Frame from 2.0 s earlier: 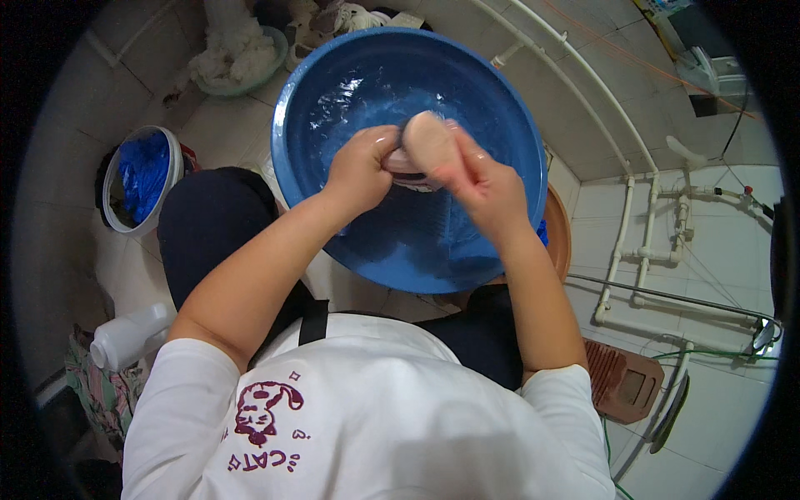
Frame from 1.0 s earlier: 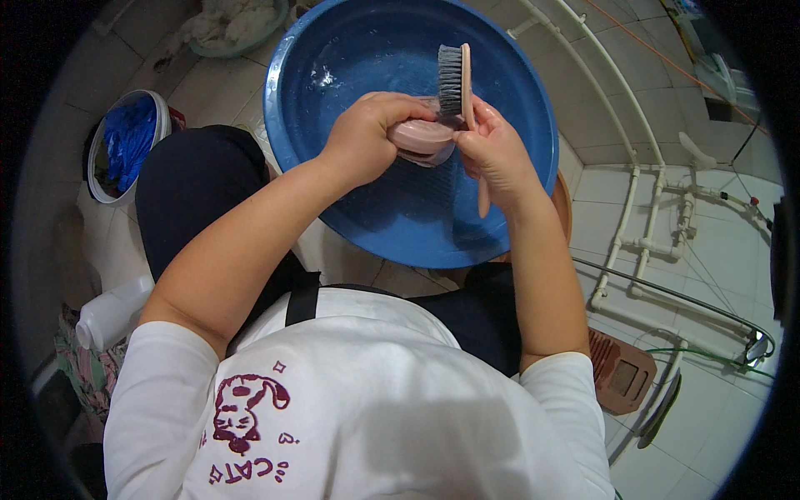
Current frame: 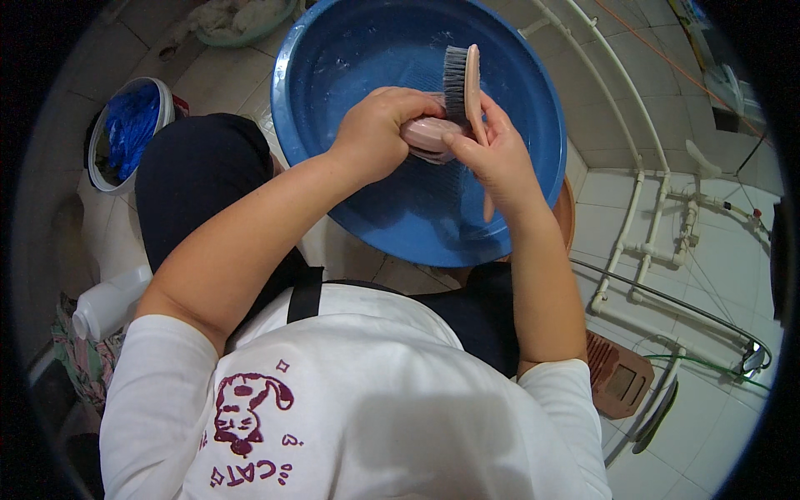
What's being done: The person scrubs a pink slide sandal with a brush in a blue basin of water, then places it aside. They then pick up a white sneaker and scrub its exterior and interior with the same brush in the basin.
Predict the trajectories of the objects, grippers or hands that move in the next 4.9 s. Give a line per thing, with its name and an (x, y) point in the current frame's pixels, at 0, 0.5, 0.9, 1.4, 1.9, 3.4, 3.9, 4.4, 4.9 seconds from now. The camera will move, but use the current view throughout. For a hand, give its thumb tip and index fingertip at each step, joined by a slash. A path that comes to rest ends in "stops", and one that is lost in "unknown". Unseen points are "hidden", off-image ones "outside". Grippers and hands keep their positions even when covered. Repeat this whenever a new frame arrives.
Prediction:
pink slide sandal: (430, 132) (444, 106) (443, 111) (465, 104) (449, 111) (447, 119) (446, 117) (432, 121) (464, 105)
pink scrub brush: (472, 106) (482, 158) (482, 113) (427, 117) (497, 139) (451, 111) (504, 118) (471, 106) (428, 121)
left hand: (417, 126)/(435, 108) (411, 145)/(411, 97) (408, 131)/(424, 91) (406, 131)/(421, 97) (411, 126)/(418, 89) (400, 134)/(421, 101) (396, 128)/(418, 92) (396, 125)/(416, 90) (404, 127)/(425, 96)
right hand: (454, 138)/(459, 87) (470, 145)/(474, 150) (476, 111)/(489, 95) (434, 126)/(453, 91) (491, 117)/(494, 117) (458, 119)/(465, 90) (504, 113)/(499, 113) (465, 117)/(483, 85) (444, 141)/(455, 98)

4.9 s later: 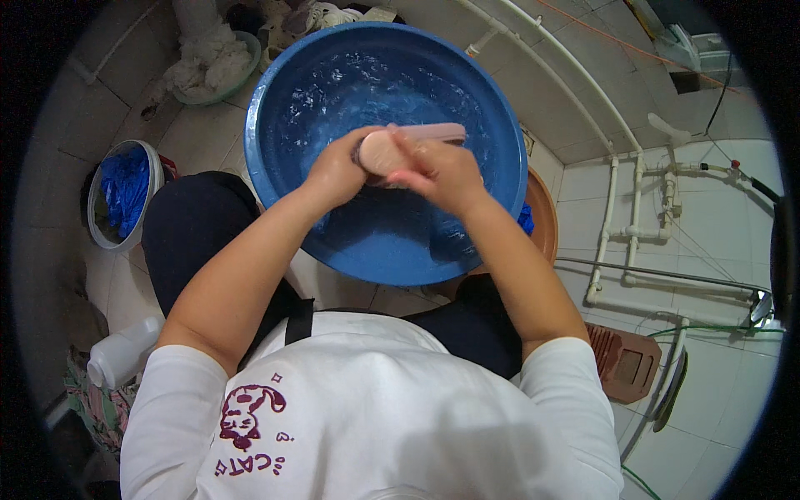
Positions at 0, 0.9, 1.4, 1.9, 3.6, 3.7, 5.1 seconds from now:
pink slide sandal: (419, 135) (386, 134) (411, 158) (391, 155) (399, 132) (401, 133) (397, 126)
pink scrub brush: (388, 156) (402, 135) (475, 139) (431, 135) (378, 152) (383, 149) (370, 161)
left hand: (368, 166)/(383, 134) (365, 154)/(366, 123) (371, 165)/(385, 135) (349, 163)/(376, 133) (348, 160)/(366, 132) (348, 159)/(367, 131) (373, 175)/(375, 135)
right hand: (404, 172)/(409, 130) (406, 153)/(418, 119) (464, 137)/(479, 128) (432, 141)/(438, 124) (377, 169)/(387, 139) (380, 166)/(390, 136) (387, 168)/(399, 133)

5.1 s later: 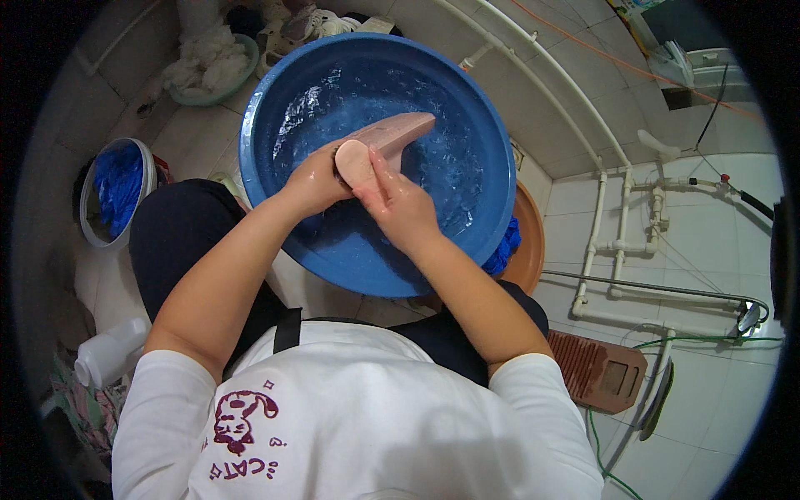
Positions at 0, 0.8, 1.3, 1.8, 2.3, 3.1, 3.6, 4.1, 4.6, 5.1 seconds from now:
pink slide sandal: (388, 139) (375, 165) (368, 186) (371, 192) (376, 205) (376, 197) (378, 195) (380, 200) (375, 187) (377, 189)
pink scrub brush: (360, 172) (416, 139) (444, 180) (440, 174) (378, 147) (411, 147) (422, 131) (405, 162) (439, 166) (421, 163)
left hand: (363, 187)/(366, 147) (361, 164)/(367, 139) (336, 166)/(337, 169) (377, 208)/(364, 157) (376, 222)/(372, 155) (379, 230)/(374, 151) (374, 228)/(376, 154) (375, 225)/(379, 154) (348, 186)/(359, 143) (348, 188)/(363, 143)
right hand: (377, 180)/(390, 145) (424, 151)/(437, 128) (433, 174)/(447, 165) (434, 169)/(446, 156) (392, 151)/(398, 132) (409, 162)/(412, 146) (419, 143)/(433, 131) (417, 171)/(420, 151) (437, 167)/(445, 157) (417, 182)/(422, 152)

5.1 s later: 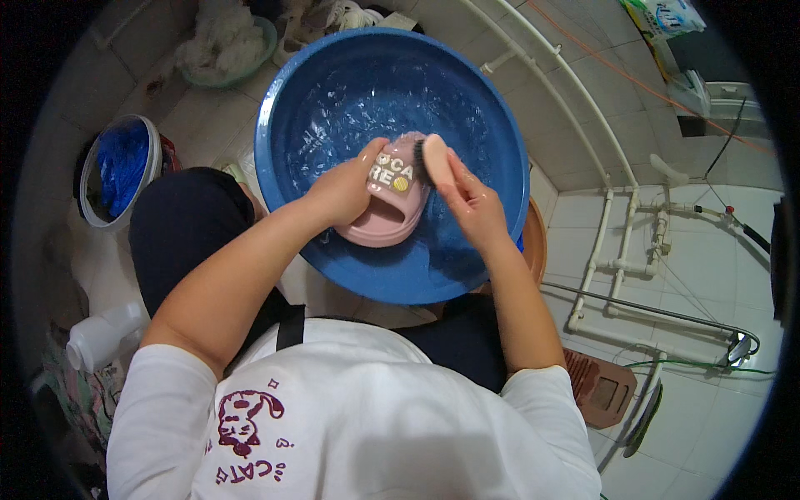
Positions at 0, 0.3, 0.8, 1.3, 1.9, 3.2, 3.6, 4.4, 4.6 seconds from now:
pink slide sandal: (390, 189) (391, 187) (398, 189) (387, 195) (393, 185) (391, 167) (384, 167) (347, 74) (200, 28)
pink scrub brush: (439, 167) (440, 154) (457, 157) (406, 166) (455, 164) (466, 190) (429, 160) (469, 189) (455, 179)
left hand: (361, 186)/(380, 140) (365, 188)/(389, 143) (366, 192)/(373, 150) (368, 185)/(375, 146) (366, 185)/(375, 149) (360, 178)/(377, 145) (362, 173)/(375, 145) (322, 104)/(314, 68) (176, 71)/(159, 60)
right hand: (433, 186)/(440, 155) (440, 176)/(450, 154) (454, 168)/(461, 151) (412, 196)/(420, 162) (452, 176)/(465, 159) (458, 181)/(464, 177) (439, 180)/(445, 157) (469, 182)/(473, 168) (449, 177)/(455, 165)

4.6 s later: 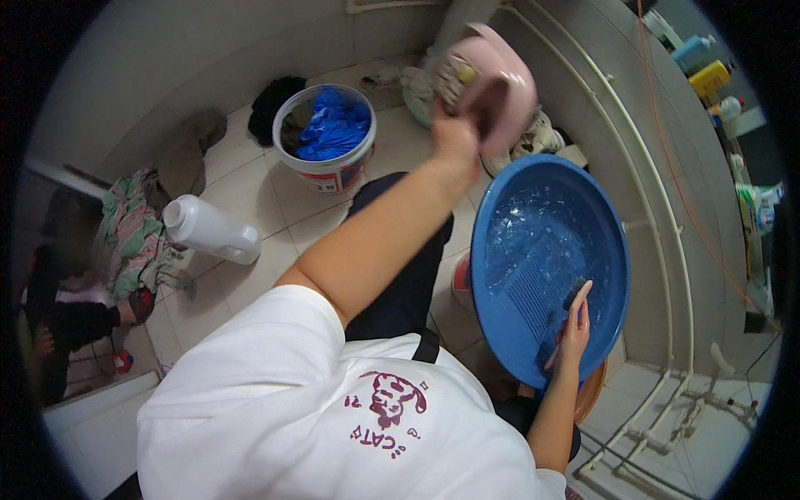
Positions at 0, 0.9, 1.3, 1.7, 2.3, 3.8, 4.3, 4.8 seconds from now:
pink slide sandal: (488, 90) (265, 140) stops
pink scrub brush: (576, 307) (569, 287) (547, 289) (555, 300) (612, 363) (601, 384) (593, 386) (597, 380)
white and red bucket with blue plastic inside: (325, 135) (324, 134) (324, 121) (322, 108) hidden (323, 103) stops
left hand: (467, 111)/(451, 87) (328, 156)/(338, 169) (330, 150)/(336, 153) (328, 128)/(332, 132) (327, 107)/(341, 119) (510, 189)/(506, 199) (488, 256)/(494, 271) (494, 251)/(500, 264)
right hand: (575, 304)/(579, 297) (567, 289)/(573, 280) (543, 300)/(554, 283) (547, 315)/(567, 295) (597, 370)/(614, 374) (592, 375)/(589, 375) (576, 379)/(573, 374) (579, 371)/(574, 364)

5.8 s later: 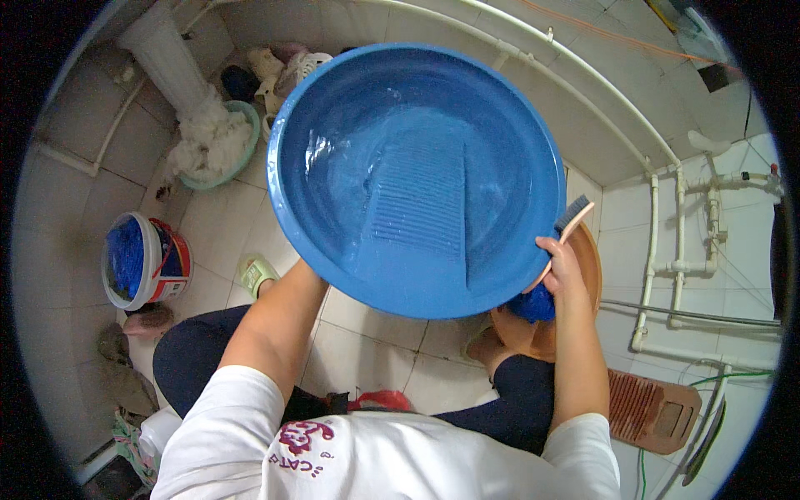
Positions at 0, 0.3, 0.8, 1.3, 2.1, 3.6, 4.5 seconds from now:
pink scrub brush: (565, 230) (561, 237) (561, 246) (564, 239) (563, 234) (566, 224) (441, 203)
blue wash basin: (416, 180) (414, 179) (415, 187) (417, 185) (411, 207) (419, 192) (419, 192)
red stool: (380, 403) (380, 403) (380, 403) (380, 403) (391, 401) (386, 341) (386, 341)
left hand: (332, 193)/(353, 191) (313, 169)/(336, 165) (319, 182)/(343, 178) (327, 201)/(349, 197) (367, 423)/(380, 420) (331, 233)/(326, 230) (296, 163)/(291, 152)
right hand: (538, 240)/(534, 228) (533, 245)/(529, 232) (535, 252)/(532, 247) (539, 247)/(536, 239) (540, 242)/(535, 239) (552, 239)/(565, 224) (444, 221)/(455, 192)

